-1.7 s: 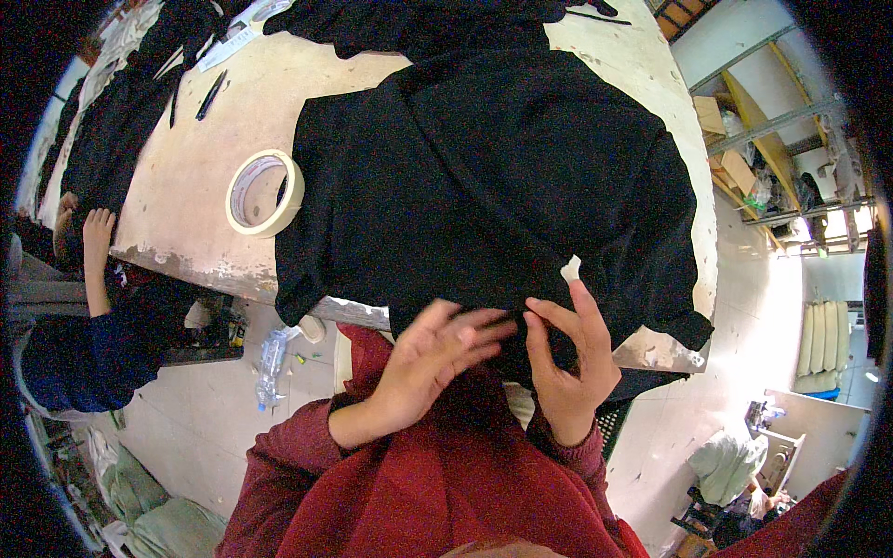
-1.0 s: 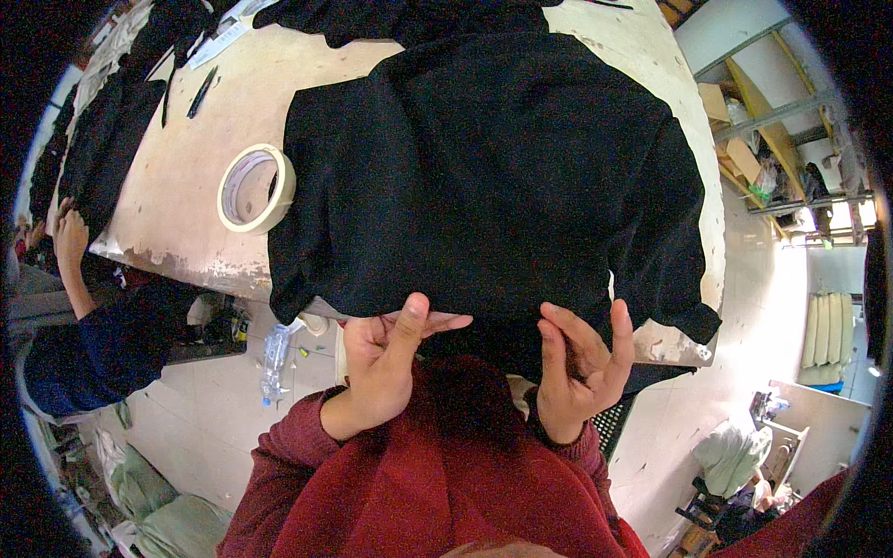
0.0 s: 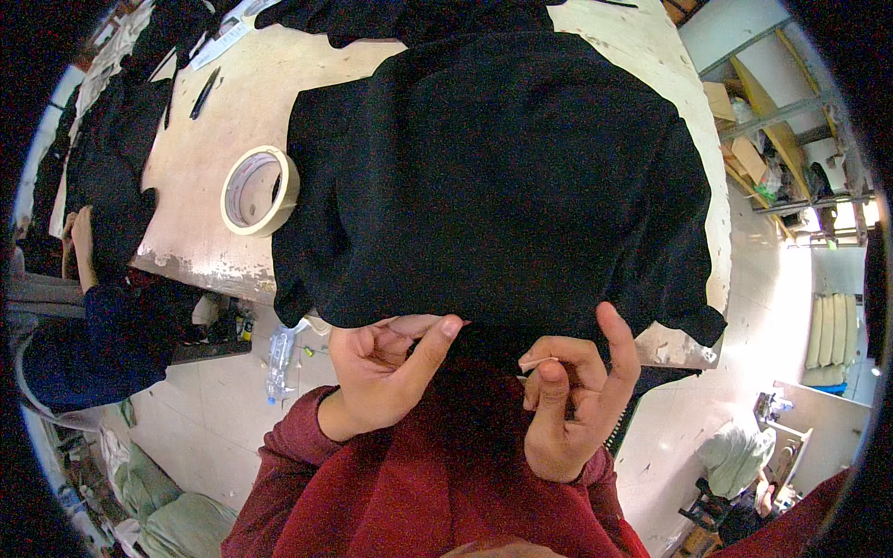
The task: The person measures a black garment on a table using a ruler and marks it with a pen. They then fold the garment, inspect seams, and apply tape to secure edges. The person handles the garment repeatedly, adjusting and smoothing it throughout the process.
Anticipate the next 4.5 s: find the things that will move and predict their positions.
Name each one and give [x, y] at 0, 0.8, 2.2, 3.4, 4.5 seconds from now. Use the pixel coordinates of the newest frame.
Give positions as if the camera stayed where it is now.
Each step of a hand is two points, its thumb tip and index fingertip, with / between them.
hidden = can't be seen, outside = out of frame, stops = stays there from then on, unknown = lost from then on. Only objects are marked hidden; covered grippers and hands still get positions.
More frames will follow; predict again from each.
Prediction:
black garment: [495, 193] [492, 192] [494, 195] [494, 209] [517, 210]
small piece of masking tape: [537, 363] [493, 338] [483, 338] hidden hidden
left hand: [443, 334]/[435, 302] [457, 354]/[433, 289] [464, 331]/[470, 323] [398, 371]/[418, 374] [258, 232]/[258, 230]
right hand: [539, 359]/[600, 309] [503, 343]/[518, 340] [494, 342]/[487, 329] [544, 333]/[561, 341] [567, 333]/[577, 312]

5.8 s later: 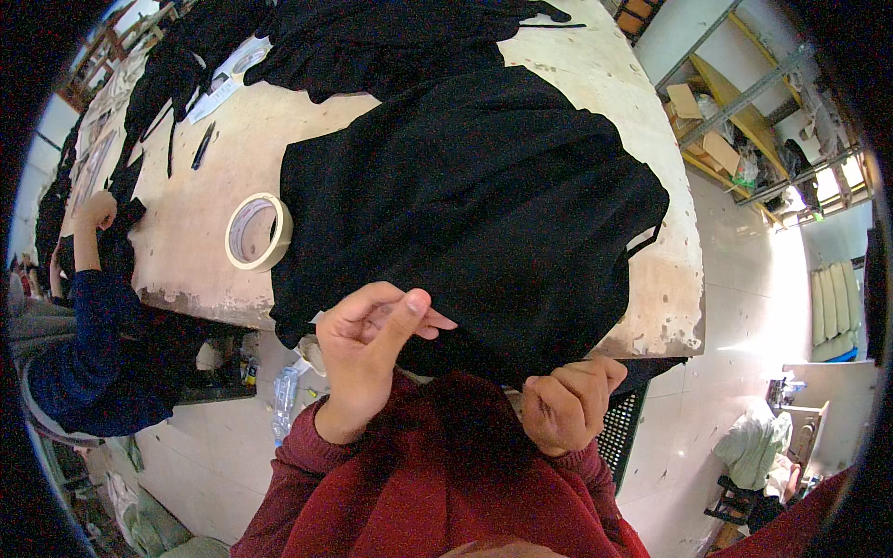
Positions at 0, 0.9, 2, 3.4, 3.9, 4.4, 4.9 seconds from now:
black garment: [472, 230] [475, 230] [451, 225] [479, 222] [473, 219] [456, 217] [444, 220]
left hand: [412, 296]/[422, 302] [329, 224]/[343, 261] [404, 347]/[391, 304] [269, 303]/[244, 301] [387, 313]/[370, 355] [354, 321]/[392, 313] [363, 325]/[383, 309]
right hand: [527, 379]/[525, 377] [542, 389]/[548, 380] [512, 299]/[538, 257] [499, 299]/[498, 316] [515, 316]/[499, 355] [559, 287]/[548, 326] [563, 273]/[560, 305]

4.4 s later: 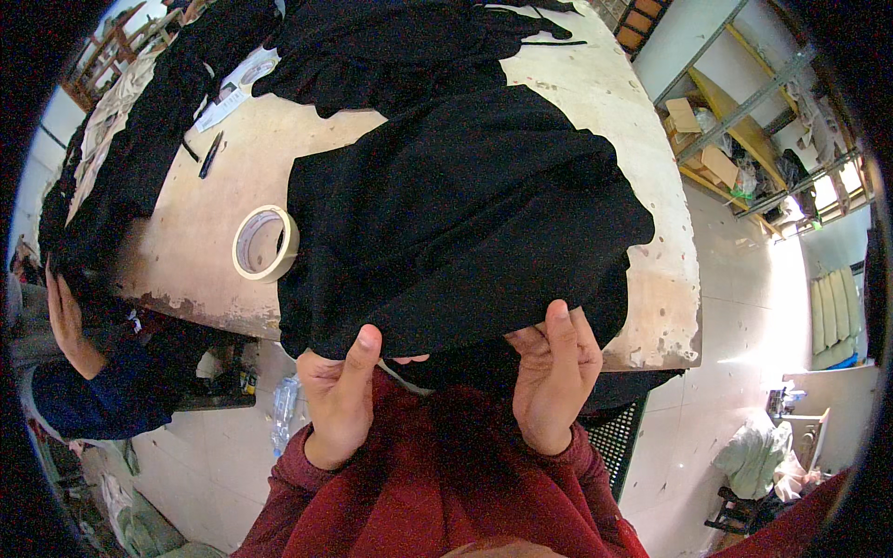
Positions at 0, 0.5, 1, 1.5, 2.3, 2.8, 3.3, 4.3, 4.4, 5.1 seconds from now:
black garment: [460, 234] [449, 237] [477, 237] [486, 239] [458, 238] [450, 242] [445, 248] [499, 290] [498, 291] [538, 277]
left hand: [361, 332]/[398, 325] [370, 336]/[389, 321] [394, 342]/[435, 355] [316, 351]/[345, 376] [208, 322]/[236, 309] [210, 304]/[237, 290] [202, 292]/[229, 279] [356, 202]/[353, 178] [352, 193]/[351, 172] [285, 251]/[295, 224]
right hand: [558, 301]/[547, 339] [561, 288]/[559, 319] [472, 320]/[462, 354] [548, 285]/[529, 315] [479, 324]/[510, 352] [454, 336]/[465, 317] [483, 285]/[508, 253] [642, 186]/[635, 170] [628, 171]/[622, 158] [709, 307]/[705, 291]

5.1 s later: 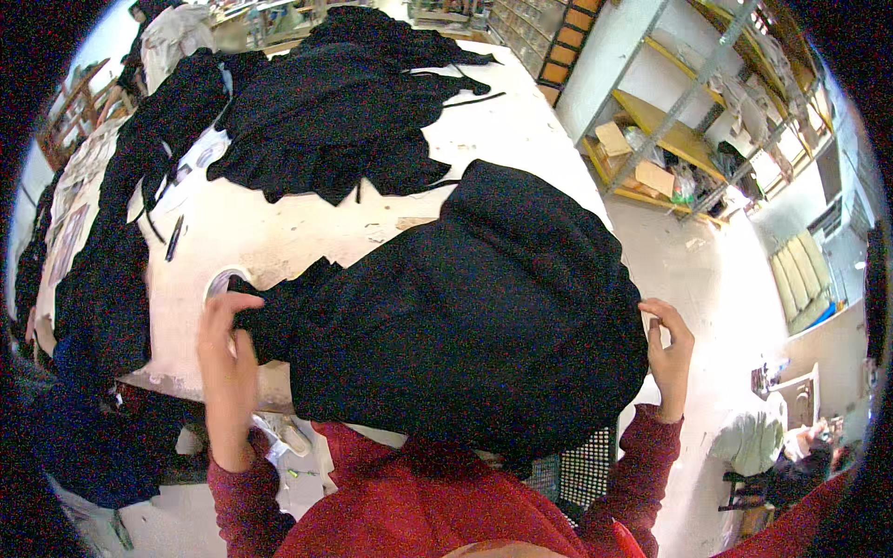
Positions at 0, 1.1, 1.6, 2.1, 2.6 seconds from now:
black garment: [467, 328] [586, 314] [380, 84] [337, 218] [370, 176]
left hand: [251, 329]/[258, 306] [616, 177]/[585, 156] unknown
right hand: [645, 318]/[638, 305] [769, 151]/[750, 108] [713, 48]/[705, 36] [494, 205]/[506, 190] [724, 128]/[713, 118]

